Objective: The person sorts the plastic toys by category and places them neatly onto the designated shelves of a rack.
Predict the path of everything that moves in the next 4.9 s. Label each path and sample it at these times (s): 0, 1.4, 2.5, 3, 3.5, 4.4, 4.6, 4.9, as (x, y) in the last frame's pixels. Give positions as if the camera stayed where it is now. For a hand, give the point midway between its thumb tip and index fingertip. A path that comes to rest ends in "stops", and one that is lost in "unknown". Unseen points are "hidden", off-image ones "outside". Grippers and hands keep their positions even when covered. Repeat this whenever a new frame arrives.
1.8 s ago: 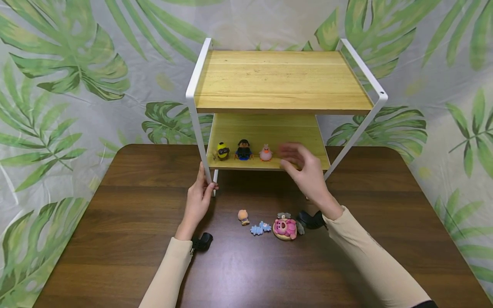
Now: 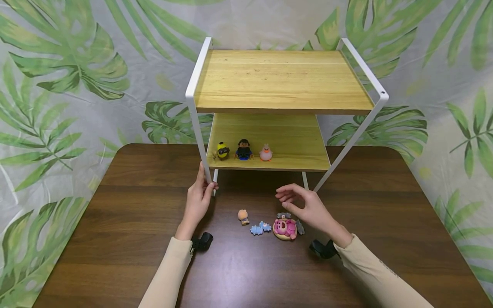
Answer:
pink bear toy on yellow base: (285, 228) (284, 228) (277, 220) (278, 220) (278, 221) (276, 221) (276, 217) (278, 212)
right hand: (283, 198) (278, 225) (276, 213) (278, 217) (278, 219) (277, 218) (277, 215) (280, 210)

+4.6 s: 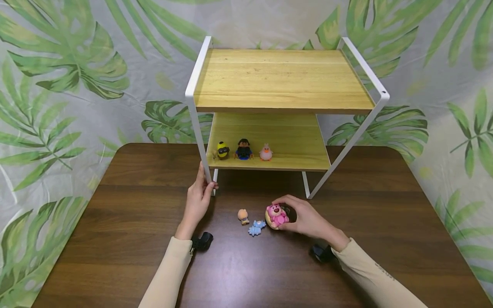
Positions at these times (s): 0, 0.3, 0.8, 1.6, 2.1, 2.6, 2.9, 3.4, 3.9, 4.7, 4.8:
pink bear toy on yellow base: (277, 216) (278, 212) (280, 207) (285, 200) (287, 195) (292, 184) (293, 178) (296, 168) (297, 159) (295, 152) (295, 152)
right hand: (277, 215) (280, 210) (281, 206) (287, 200) (290, 196) (294, 184) (295, 178) (298, 168) (299, 159) (298, 152) (297, 151)

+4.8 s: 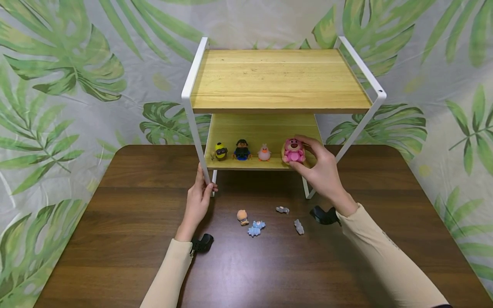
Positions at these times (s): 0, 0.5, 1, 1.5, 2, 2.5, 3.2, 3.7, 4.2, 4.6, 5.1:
right hand: (295, 151) (293, 148) (293, 147) (294, 145) (297, 147) (303, 152) (298, 165) (285, 177) (269, 192) (260, 201) (252, 208)

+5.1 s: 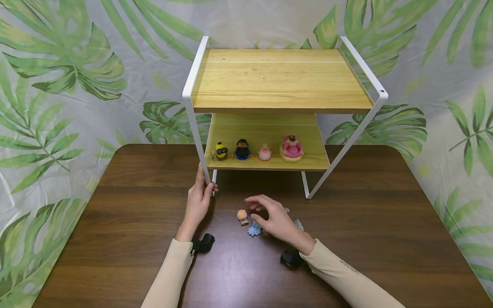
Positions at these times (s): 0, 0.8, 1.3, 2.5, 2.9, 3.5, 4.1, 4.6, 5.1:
small peach lion figurine: (243, 216) (243, 216) (243, 216) (250, 209) (254, 206) (257, 203) (260, 198) (264, 194) (265, 192)
right hand: (252, 208) (243, 214) (242, 216) (251, 209) (252, 205) (256, 204) (259, 198) (263, 192) (266, 189)

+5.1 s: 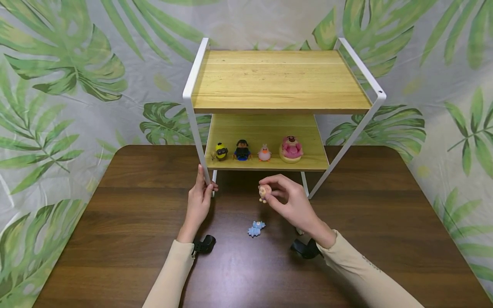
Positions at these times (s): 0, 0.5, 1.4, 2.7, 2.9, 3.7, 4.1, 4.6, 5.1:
small peach lion figurine: (265, 192) (266, 188) (268, 182) (267, 169) (267, 167) (267, 157) (266, 148) (260, 138) (252, 126)
right hand: (266, 190) (267, 185) (269, 181) (269, 171) (270, 168) (268, 157) (266, 148) (261, 137) (253, 126)

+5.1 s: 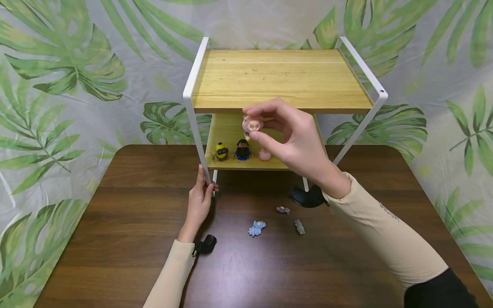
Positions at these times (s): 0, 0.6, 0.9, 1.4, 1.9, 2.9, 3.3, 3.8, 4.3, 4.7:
small peach lion figurine: (253, 126) (240, 109) (233, 101) (222, 88) (216, 83) stops
right hand: (253, 126) (239, 109) (232, 101) (221, 88) (216, 83) (214, 84) (216, 82) (232, 82) (247, 95) (259, 103)

